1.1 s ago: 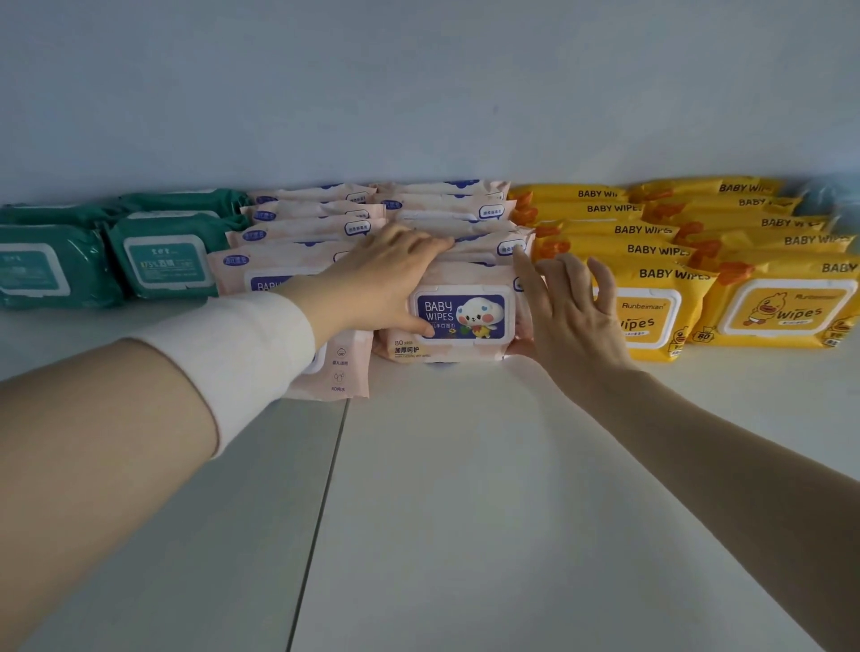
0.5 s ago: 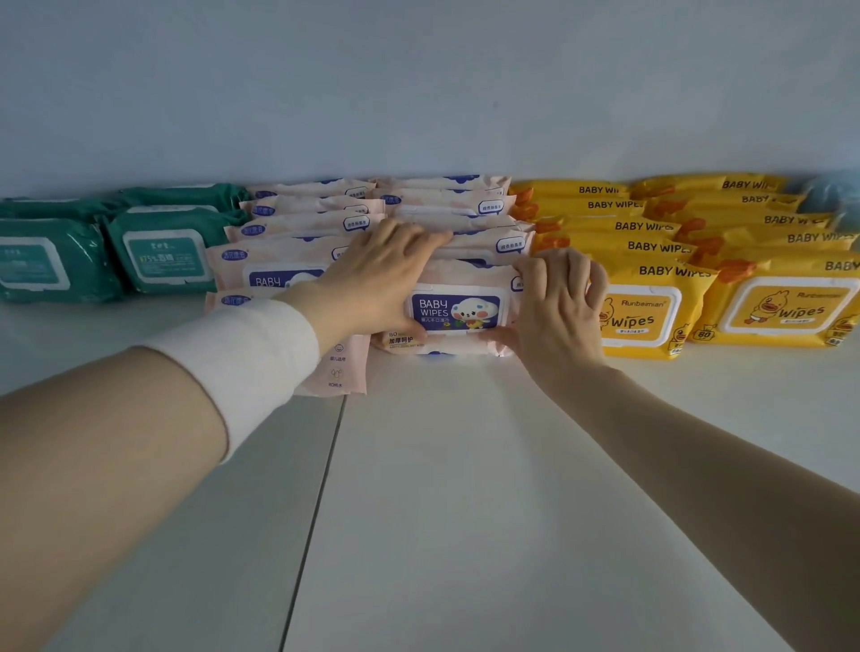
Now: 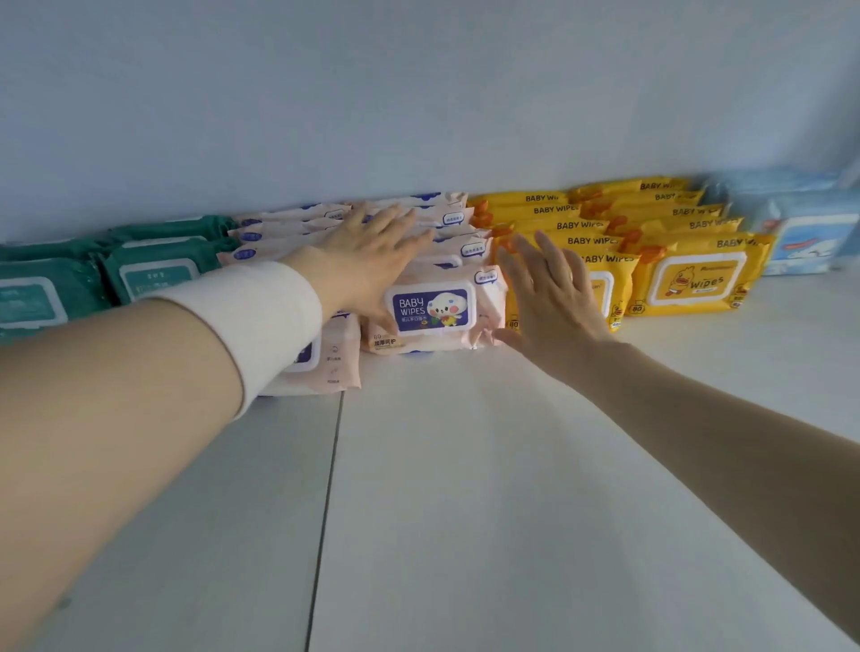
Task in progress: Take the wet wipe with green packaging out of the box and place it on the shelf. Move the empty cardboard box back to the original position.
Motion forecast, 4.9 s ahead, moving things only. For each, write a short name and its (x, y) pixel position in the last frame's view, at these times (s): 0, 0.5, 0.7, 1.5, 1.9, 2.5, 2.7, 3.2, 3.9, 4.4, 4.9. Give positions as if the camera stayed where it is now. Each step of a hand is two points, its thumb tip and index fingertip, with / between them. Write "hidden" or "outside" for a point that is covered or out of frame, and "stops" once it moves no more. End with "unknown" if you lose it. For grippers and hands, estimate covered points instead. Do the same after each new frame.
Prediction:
left hand: (400, 328)/(431, 219) (633, 406)/(680, 259) outside outside outside outside outside outside outside outside unknown
right hand: (484, 323)/(502, 238) (733, 411)/(780, 296) outside unknown

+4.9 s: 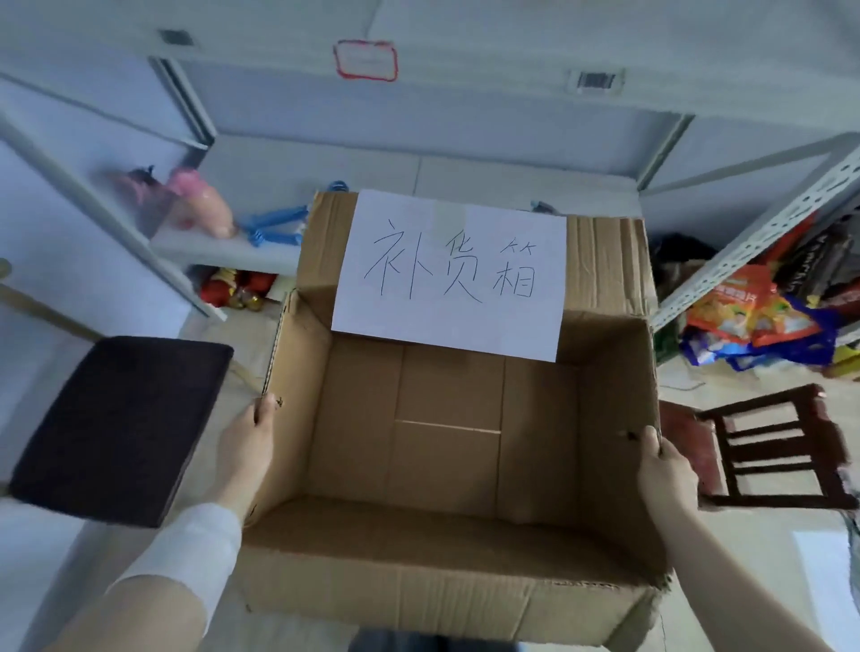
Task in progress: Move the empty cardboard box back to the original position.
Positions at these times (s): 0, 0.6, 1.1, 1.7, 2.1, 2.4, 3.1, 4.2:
open cardboard box with paper sign: (453, 428) (220, 438) (142, 384) (90, 396) (97, 400) (106, 394) (120, 394) (120, 396)
left hand: (267, 394)/(268, 401) outside outside outside outside outside outside outside
right hand: (651, 427)/(639, 437) (359, 338)/(382, 336) (217, 258)/(244, 253) (124, 275)/(147, 273) (105, 282)/(126, 278) (95, 280)/(114, 274) (138, 269)/(154, 271) (127, 267)/(145, 271)

